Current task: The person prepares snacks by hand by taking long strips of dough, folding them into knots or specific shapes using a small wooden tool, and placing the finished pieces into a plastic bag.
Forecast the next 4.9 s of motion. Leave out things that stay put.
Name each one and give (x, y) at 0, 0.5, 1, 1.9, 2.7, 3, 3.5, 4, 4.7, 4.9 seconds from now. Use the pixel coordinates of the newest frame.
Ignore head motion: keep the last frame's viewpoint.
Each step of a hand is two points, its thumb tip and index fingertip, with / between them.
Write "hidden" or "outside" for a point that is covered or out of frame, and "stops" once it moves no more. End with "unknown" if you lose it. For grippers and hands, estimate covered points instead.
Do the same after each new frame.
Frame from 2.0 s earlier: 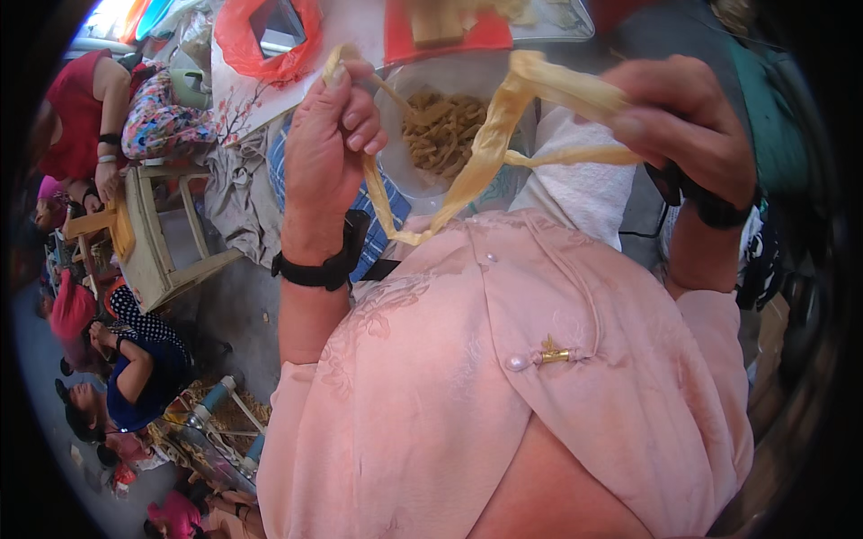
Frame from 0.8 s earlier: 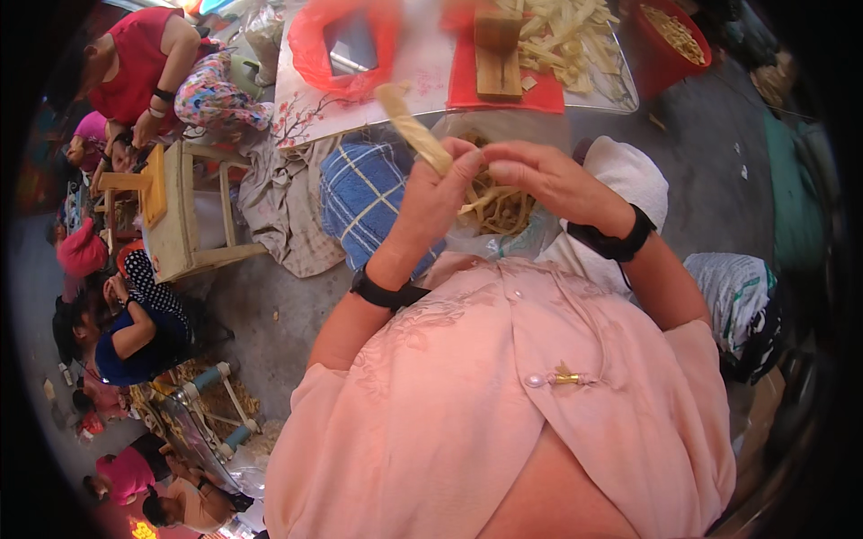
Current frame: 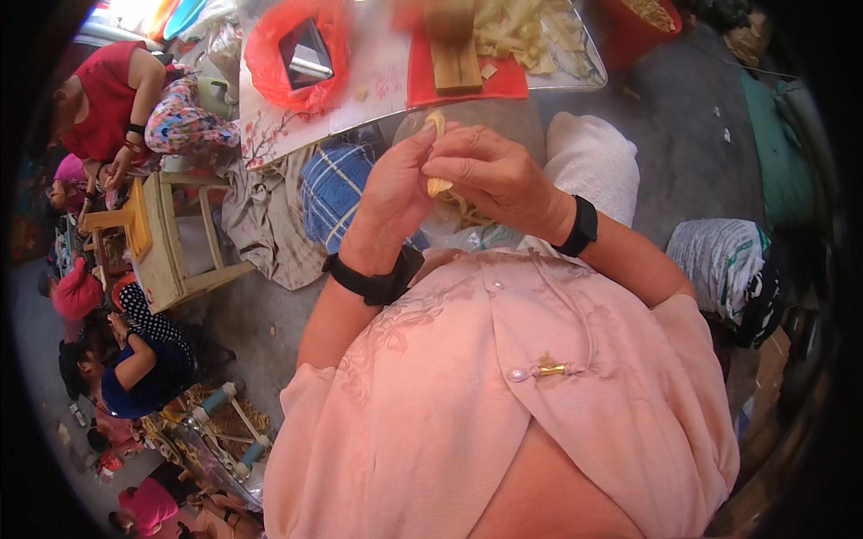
long pale yellow dough strip: (438, 168) (429, 150) (439, 126) (460, 115) (466, 85) (460, 138) (455, 126) (455, 67) (509, 77) (530, 80)
left hand: (423, 121)/(456, 129) (414, 106)/(431, 110) (443, 118)/(457, 124) (446, 126)/(458, 114) (431, 97)/(429, 80) (453, 155)/(454, 131) (439, 115)/(441, 111) (434, 70)/(434, 70) (447, 118)/(444, 123) (448, 130)/(445, 133)
right hand: (451, 174)/(437, 166) (450, 155)/(447, 136) (458, 130)/(448, 125) (478, 121)/(466, 116) (500, 84)/(497, 95) (464, 145)/(470, 147) (480, 119)/(484, 127) (476, 62)/(486, 77) (511, 73)/(517, 73) (503, 42)/(502, 38)

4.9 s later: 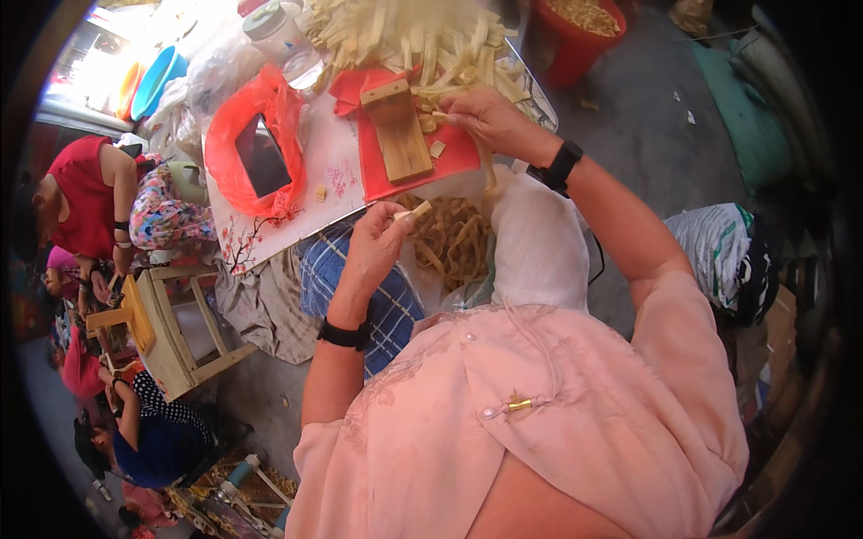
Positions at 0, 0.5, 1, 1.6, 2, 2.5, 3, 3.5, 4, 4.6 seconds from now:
long pale yellow dough strip: (481, 148) (460, 127) (414, 242) (413, 225) (401, 224) (404, 201) (420, 225) (399, 199) (398, 142) (391, 209)
small knotted dough piece: (414, 212) (425, 236) hidden hidden hidden hidden hidden hidden hidden hidden
left hand: (410, 219)/(408, 220) (425, 239)/(426, 236) (415, 217)/(449, 223) (390, 229)/(391, 211) (402, 227)/(409, 217) (406, 213)/(409, 204) (420, 234)/(417, 212) (398, 205)/(399, 195) (385, 151)/(386, 149) (393, 197)/(435, 204)
right hand: (449, 114)/(447, 107) (403, 46)/(406, 55) (429, 245)/(423, 234) (419, 206)/(415, 221) (417, 236)/(415, 229) (428, 199)/(414, 206) (421, 228)/(424, 232) (419, 201)/(427, 203) (418, 135)/(430, 144) (407, 219)/(399, 209)

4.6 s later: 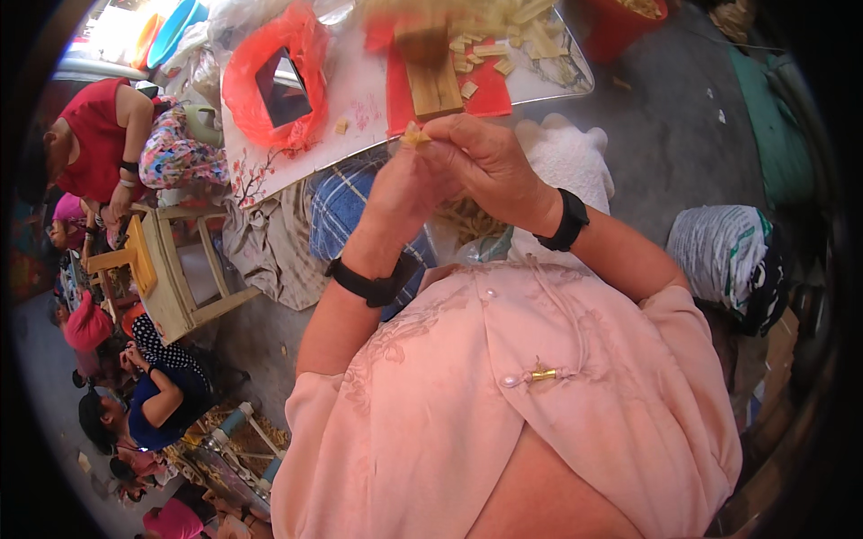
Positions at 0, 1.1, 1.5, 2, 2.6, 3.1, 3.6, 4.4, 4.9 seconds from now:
long pale yellow dough strip: (415, 136) (429, 148) (445, 128) (437, 147) (433, 96) (457, 97) (414, 144) (424, 140) (441, 125)
left hand: (418, 126)/(462, 139) (423, 131)/(436, 119) (424, 127)/(428, 117) (440, 163)/(442, 142) (422, 105)/(426, 98) (409, 97)/(405, 95) (421, 143)/(446, 143) (415, 141)/(423, 135) (443, 140)/(433, 125)
right hand: (433, 144)/(424, 134) (450, 134)/(432, 133) (467, 98)/(451, 120) (441, 143)/(439, 145) (456, 90)/(468, 99) (463, 79)/(471, 86) (427, 168)/(424, 164) (437, 145)/(444, 147) (452, 119)/(452, 124)

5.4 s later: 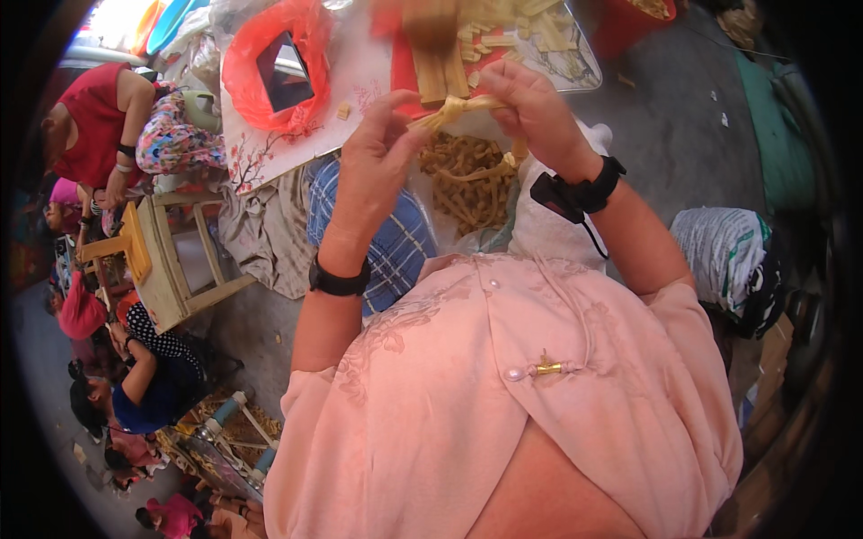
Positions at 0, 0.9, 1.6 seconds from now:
long pale yellow dough strip: (461, 106) (440, 82) (456, 80)
left hand: (424, 128)/(413, 97) (426, 86)/(436, 81) (420, 116)/(412, 106)
right hand: (488, 67)/(481, 85) (464, 79)/(474, 90) (468, 84)/(476, 86)

